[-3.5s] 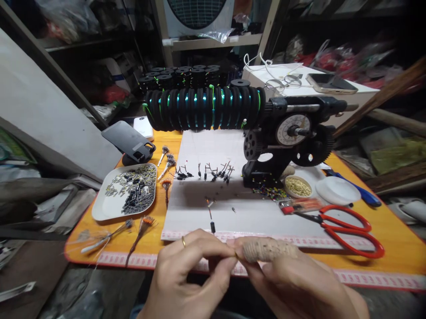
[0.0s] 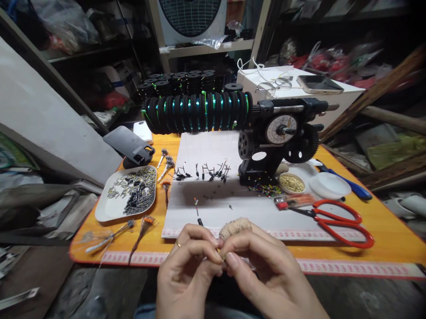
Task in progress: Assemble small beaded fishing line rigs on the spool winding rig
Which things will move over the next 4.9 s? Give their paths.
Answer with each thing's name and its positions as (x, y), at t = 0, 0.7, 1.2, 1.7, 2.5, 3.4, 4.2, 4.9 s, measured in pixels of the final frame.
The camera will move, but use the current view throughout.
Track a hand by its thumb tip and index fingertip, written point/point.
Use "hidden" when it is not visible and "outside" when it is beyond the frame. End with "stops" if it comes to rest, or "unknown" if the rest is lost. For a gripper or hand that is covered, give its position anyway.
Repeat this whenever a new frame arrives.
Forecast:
beaded fishing line rig with black sinker: (200, 222) (207, 223) (208, 219) (221, 206) (218, 202) (225, 210) (229, 206) (228, 206)
left hand: (220, 257)/(222, 266) (221, 258)/(222, 265) (221, 253)/(227, 253) (215, 248)/(235, 241) (217, 231)/(225, 235) (216, 233)/(222, 234) (215, 231)/(222, 234) (222, 255)/(236, 262)
right hand: (229, 255)/(220, 266) (236, 271)/(222, 258) (244, 257)/(241, 266) (249, 246)/(251, 252) (243, 232)/(240, 235) (256, 237)/(253, 238) (254, 236)/(252, 239) (262, 242)/(263, 250)

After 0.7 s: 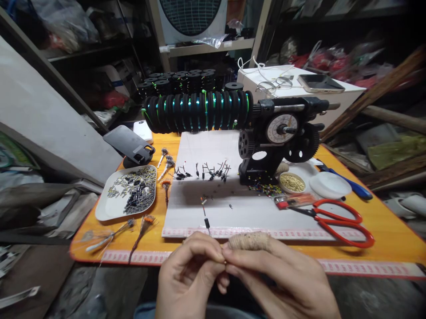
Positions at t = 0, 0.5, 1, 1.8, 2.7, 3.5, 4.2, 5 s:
beaded fishing line rig with black sinker: (207, 222) (208, 218) (222, 205) (219, 201) (225, 209) (229, 205) (228, 205) (221, 216)
left hand: (221, 257)/(223, 264) (221, 252)/(227, 252) (215, 247)/(235, 240) (217, 230)/(225, 234) (216, 232)/(223, 234) (215, 230)/(222, 233) (222, 255)/(236, 262) (237, 227)/(250, 240)
right hand: (236, 270)/(222, 257) (244, 256)/(241, 265) (249, 246)/(252, 252) (243, 231)/(240, 234) (257, 237)/(253, 238) (254, 236)/(253, 238) (262, 241)/(263, 249) (259, 278)/(262, 291)

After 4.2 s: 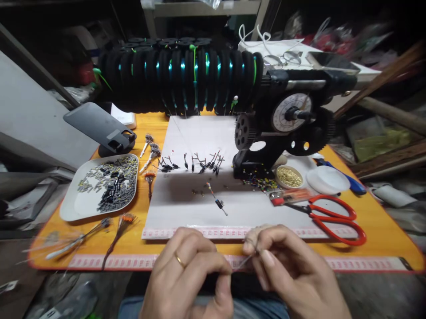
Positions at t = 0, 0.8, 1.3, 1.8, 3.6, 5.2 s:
red-handled scissors: (326, 215) (326, 215) (326, 215) (326, 215) (352, 249) (339, 241)
beaded fishing line rig with black sinker: (219, 204) (210, 220) (205, 227) (202, 227) (199, 229) (199, 212)
left hand: (210, 261)/(226, 273) (229, 236)/(244, 249) (248, 245)/(256, 261) (249, 248)/(253, 253) (215, 255)/(237, 274) (171, 140)/(178, 140)
right hand: (255, 246)/(257, 255) (253, 297)/(253, 303) unknown

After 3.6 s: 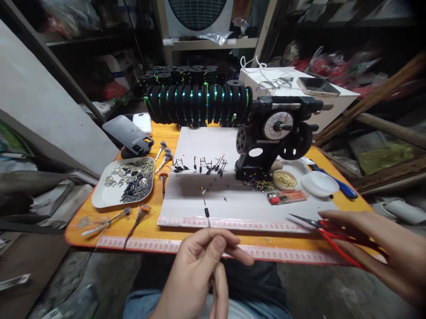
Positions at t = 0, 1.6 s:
red-handled scissors: (336, 237) (311, 216)
beaded fishing line rig with black sinker: (206, 213) (206, 199)
left hand: (219, 233)/(236, 246) (187, 143)/(191, 144)
right hand: (333, 230)/(319, 218) (207, 202)/(205, 204)

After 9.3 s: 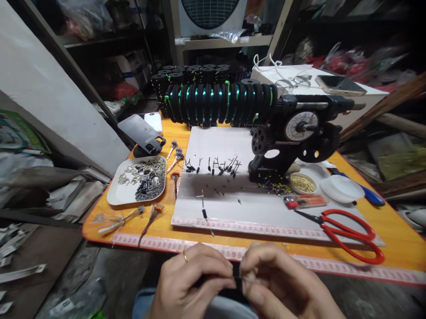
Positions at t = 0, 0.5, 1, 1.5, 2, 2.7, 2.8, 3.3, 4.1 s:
beaded fishing line rig with black sinker: (204, 214) (212, 216) (223, 216) (220, 208) (228, 214) (211, 225) (203, 226) (198, 216) (211, 215)
left hand: (228, 278)/(235, 282) (239, 297)/(226, 272) (247, 299)/(260, 292) (219, 256)/(221, 248) (238, 260)/(255, 244) (226, 256)/(235, 267) (220, 255)/(230, 266) (214, 240)/(223, 246) (223, 236)/(228, 243)

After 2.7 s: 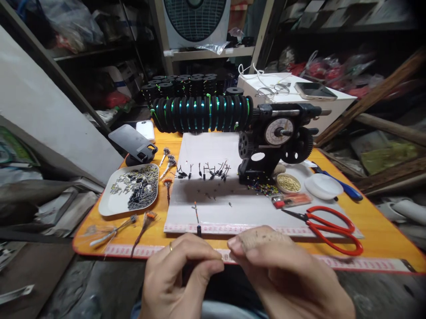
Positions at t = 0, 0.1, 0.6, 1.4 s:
beaded fishing line rig with black sinker: (199, 229) (192, 231) (188, 222) (199, 219)
left hand: (214, 258)/(221, 268) (209, 259)/(216, 268) (204, 244)/(211, 249) (211, 240)/(215, 246)
right hand: (244, 256)/(245, 255) (241, 264)/(224, 259) (244, 258)/(240, 265) (232, 240)/(220, 232)

